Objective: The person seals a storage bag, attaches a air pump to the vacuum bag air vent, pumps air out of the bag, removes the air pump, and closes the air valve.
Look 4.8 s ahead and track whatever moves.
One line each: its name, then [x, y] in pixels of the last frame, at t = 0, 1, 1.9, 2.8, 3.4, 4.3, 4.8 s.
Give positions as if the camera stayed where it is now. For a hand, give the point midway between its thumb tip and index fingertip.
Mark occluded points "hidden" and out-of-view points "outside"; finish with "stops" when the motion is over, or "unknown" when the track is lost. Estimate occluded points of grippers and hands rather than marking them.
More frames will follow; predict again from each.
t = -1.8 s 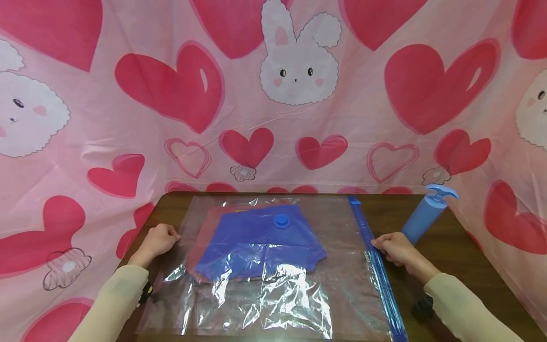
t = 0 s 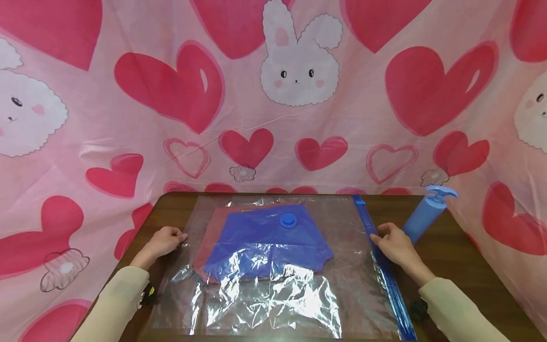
right hand: [377, 234] [299, 213] [282, 220] stops

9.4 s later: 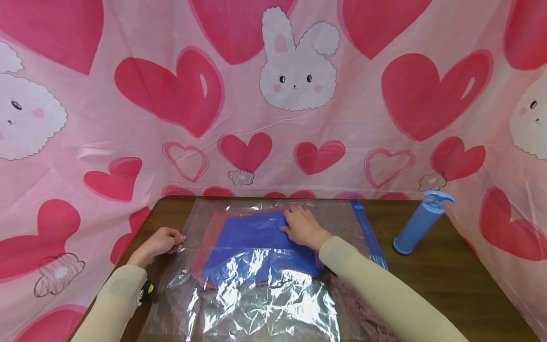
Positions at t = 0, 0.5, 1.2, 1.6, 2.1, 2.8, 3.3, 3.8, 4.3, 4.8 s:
round blue valve cap: [285, 224] [285, 224] [284, 224] [286, 223] [284, 224] [286, 224] [287, 223] [294, 222] [311, 224] [336, 235]
right hand: [283, 225] [282, 226] [283, 226] [280, 223] [283, 226] [283, 228] [285, 225] [290, 224] [307, 226] [333, 237]

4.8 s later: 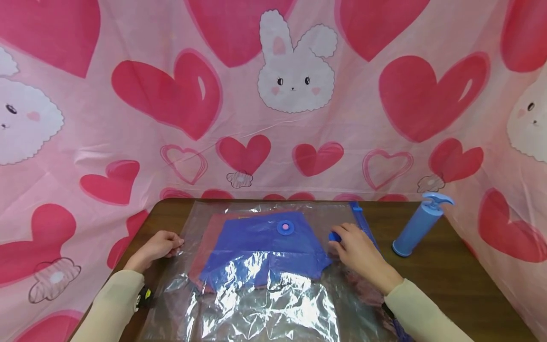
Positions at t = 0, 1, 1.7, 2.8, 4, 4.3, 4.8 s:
round blue valve cap: [335, 237] [385, 265] [403, 275] [416, 290] stops
right hand: [332, 239] [383, 267] [399, 277] [414, 293] [420, 231] [420, 232] [411, 227]

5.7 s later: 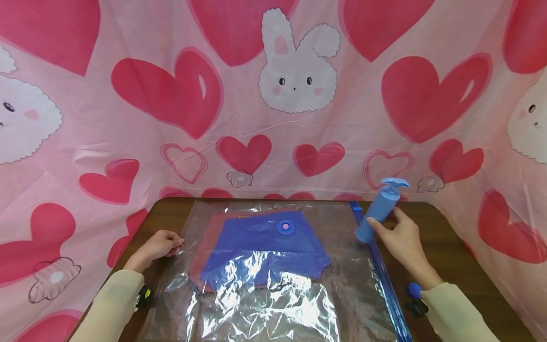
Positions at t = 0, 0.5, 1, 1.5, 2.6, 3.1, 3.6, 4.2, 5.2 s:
blue hand air pump: [379, 211] [360, 209] [342, 204] [331, 199] [300, 199] [291, 200] [287, 200] stops
left hand: [178, 248] [178, 248] [178, 248] [178, 248] [179, 248] [179, 247] [181, 237] [276, 214] [287, 208]
right hand: [379, 215] [359, 212] [341, 208] [329, 205] [296, 204] [289, 204] [284, 204] [282, 204] [284, 188]

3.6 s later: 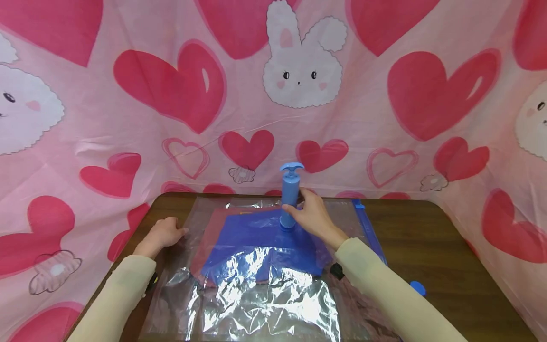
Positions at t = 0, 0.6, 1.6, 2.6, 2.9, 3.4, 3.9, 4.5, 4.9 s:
left hand: [182, 233] [279, 210] [289, 204] [293, 204] stops
right hand: [287, 200] [285, 200] [287, 184] [286, 186] [288, 185] [285, 188] [287, 188] stops

